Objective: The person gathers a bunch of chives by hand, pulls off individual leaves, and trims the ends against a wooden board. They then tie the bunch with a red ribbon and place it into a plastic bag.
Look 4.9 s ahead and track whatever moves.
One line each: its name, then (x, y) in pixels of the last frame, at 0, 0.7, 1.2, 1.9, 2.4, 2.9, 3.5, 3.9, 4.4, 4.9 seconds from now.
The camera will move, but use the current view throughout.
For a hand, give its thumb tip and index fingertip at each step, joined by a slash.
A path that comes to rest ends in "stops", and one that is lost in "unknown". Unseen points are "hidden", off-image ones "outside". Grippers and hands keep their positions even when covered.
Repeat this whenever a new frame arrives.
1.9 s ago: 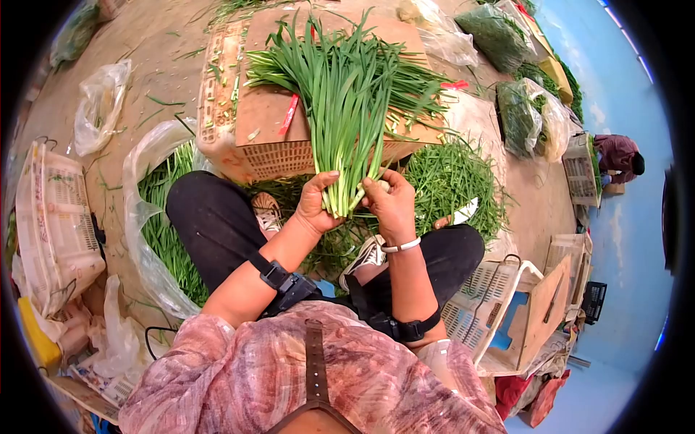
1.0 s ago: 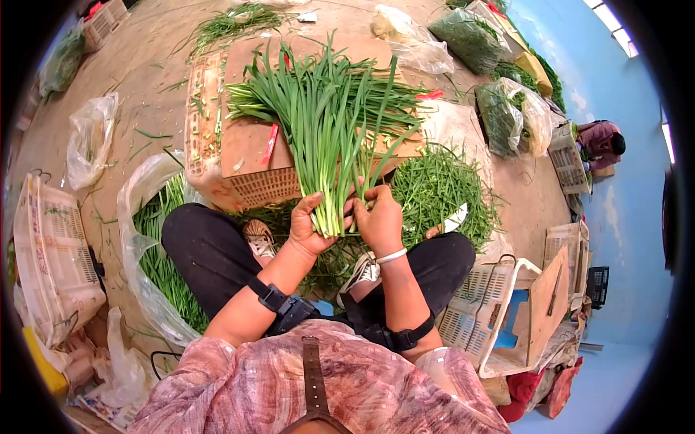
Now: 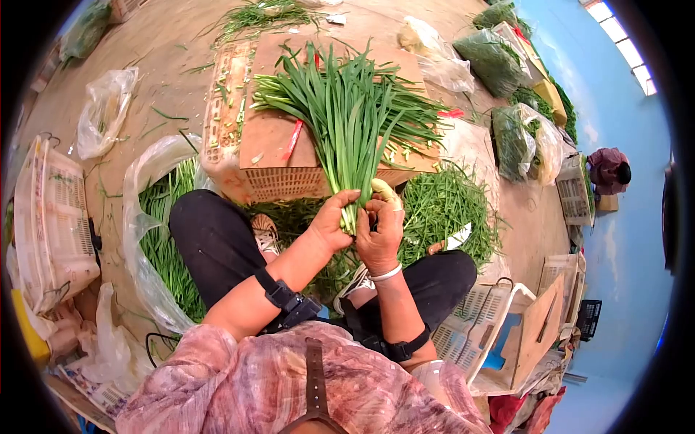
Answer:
bunch of green chives: (350, 141) (366, 125) (391, 181) (263, 248) (279, 247) (370, 31) (337, 75) (328, 85) hidden hidden
left hand: (356, 189)/(371, 187) (348, 197)/(345, 182) (315, 201)/(323, 180) (203, 236)/(215, 215) (214, 228)/(223, 206) (297, 49)/(301, 16) (304, 103)/(291, 120) (302, 104)/(300, 117) (299, 107)/(295, 119) (187, 180)/(164, 180)
right hand: (364, 208)/(370, 202) (398, 207)/(399, 200) (385, 182)/(377, 176) (331, 238)/(348, 188) (270, 250)/(256, 199) (356, 32)/(342, 23) (327, 76)/(317, 66) (333, 83)/(324, 71) (320, 89)/(312, 61) (319, 83)/(323, 59)

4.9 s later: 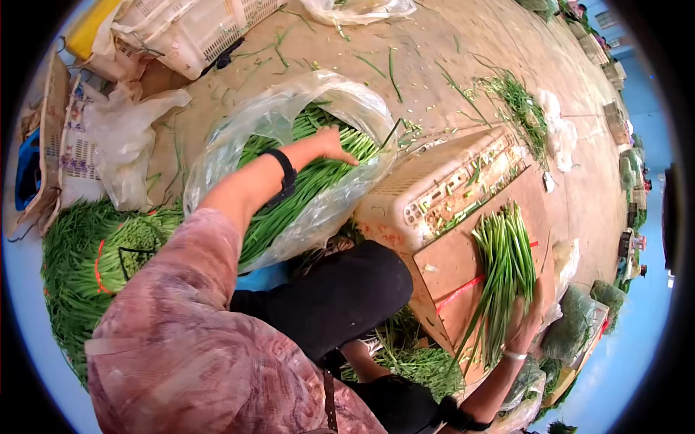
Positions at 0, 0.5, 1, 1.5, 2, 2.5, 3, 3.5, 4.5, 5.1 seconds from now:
bunch of green chives: hidden hidden hidden (321, 192) (307, 180) (308, 180) (314, 197) (317, 194) (278, 184) (292, 293)
left hand: (356, 161)/(337, 124) (369, 172)/(367, 149) (363, 165)/(354, 145) (361, 155)/(362, 138) (344, 149)/(342, 125) (357, 169)/(341, 122) (345, 179)/(348, 137) (343, 158)/(351, 128) (352, 161)/(361, 126) (306, 236)/(313, 230)
right hand: (521, 294)/(540, 277) (476, 307)/(493, 295) (474, 291)/(492, 275) (458, 277)/(471, 256) (351, 144)/(380, 134) (344, 136)/(366, 140) (366, 153)/(374, 149) (362, 150)/(372, 150) (260, 201)/(268, 191) (361, 299)/(376, 288)

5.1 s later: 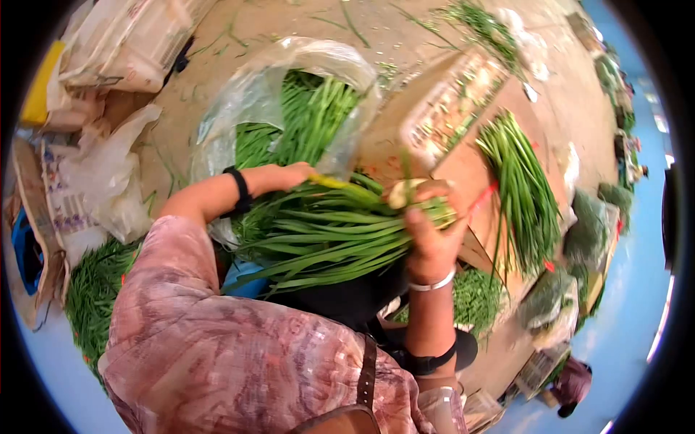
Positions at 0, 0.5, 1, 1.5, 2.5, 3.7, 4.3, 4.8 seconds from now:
bunch of green chives: (342, 228) (547, 338) (575, 368) (503, 347) (485, 330) (479, 322) (483, 333) (473, 319)
left hand: (320, 191)/(324, 185) (588, 301)/(634, 194) (594, 381)/(645, 311) (538, 360)/(537, 366) (462, 362)/(459, 361) (464, 351)/(462, 342) (453, 347)/(454, 341) (426, 337)/(422, 331)

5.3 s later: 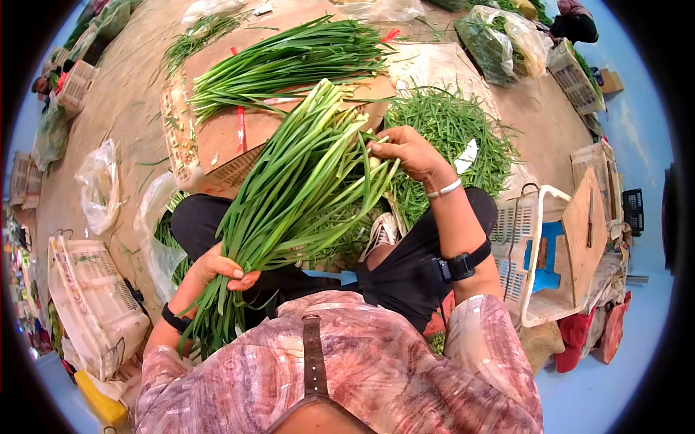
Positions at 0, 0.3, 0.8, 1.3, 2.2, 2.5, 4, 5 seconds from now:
bunch of green chives: (288, 195) (279, 199) (292, 200) (257, 211) (219, 237) (221, 238) (225, 229) (233, 234)
left hand: (238, 274)/(255, 266) (234, 275)/(255, 267) (246, 275)/(258, 272) (221, 279)/(226, 288) (199, 308)/(205, 316) (204, 305)/(214, 301) (194, 292)/(208, 278) (195, 292)/(209, 274)
right hand: (372, 144)/(367, 147) (421, 118)/(414, 122) (393, 121)/(393, 118) (348, 150)/(343, 155) (369, 184)/(370, 174) (284, 146)/(289, 137) (256, 150)/(253, 149) (351, 107)/(340, 110)

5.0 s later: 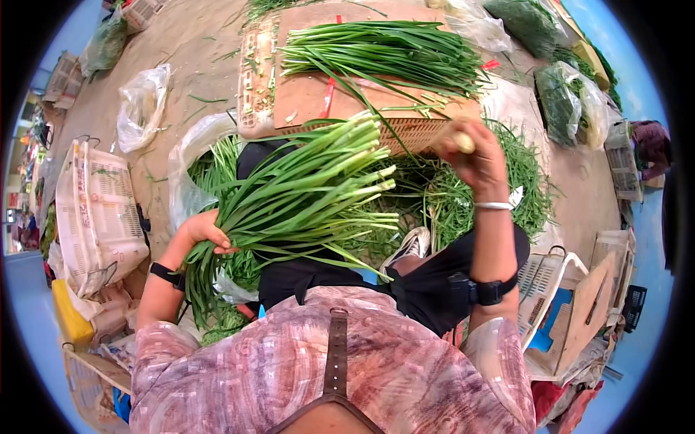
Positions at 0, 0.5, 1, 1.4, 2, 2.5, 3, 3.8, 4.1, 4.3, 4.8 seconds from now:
bunch of green chives: (288, 199) (288, 195) (278, 197) (271, 196) (282, 198) (279, 192) (282, 194) (285, 199) (284, 197) (286, 193) (279, 205)
right hand: (462, 122)/(450, 121) (439, 147)/(439, 153) (355, 154)/(365, 147) (325, 139)/(324, 131) (389, 170)/(389, 166) (357, 168)/(357, 157) (429, 139)/(430, 132) (431, 125)/(432, 123) (412, 194)/(415, 183) (352, 205)/(359, 202) (460, 179)/(471, 174)

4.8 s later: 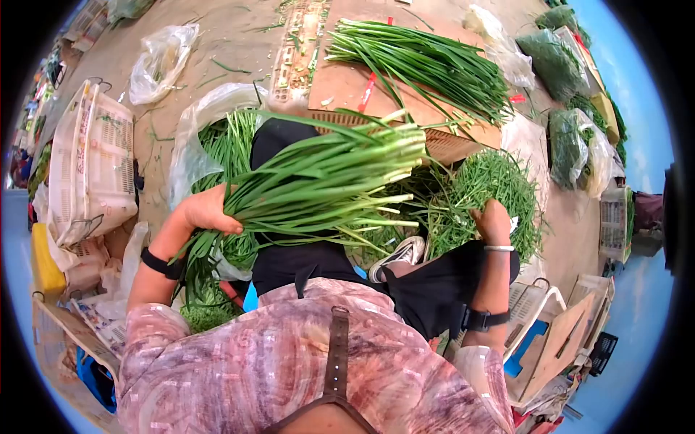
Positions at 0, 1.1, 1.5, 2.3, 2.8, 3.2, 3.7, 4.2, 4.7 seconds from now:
bunch of green chives: (304, 184) (309, 161) (311, 163) (305, 138) (304, 161) (309, 153) (299, 154) (300, 164) (299, 167)
left hand: (241, 228)/(262, 199) (253, 191)/(268, 154) (250, 193)/(265, 157) (255, 163)/(244, 128) (255, 169)/(243, 139) (260, 169)/(248, 138) (254, 173)/(245, 140) stops
right hand: (472, 197)/(482, 194) (419, 189)/(410, 189) (416, 232)/(414, 238) (415, 186)/(413, 171) (388, 263)/(389, 246) (405, 196)/(402, 188) (452, 213)/(446, 212) (339, 249)/(323, 202) (364, 232)/(368, 205)

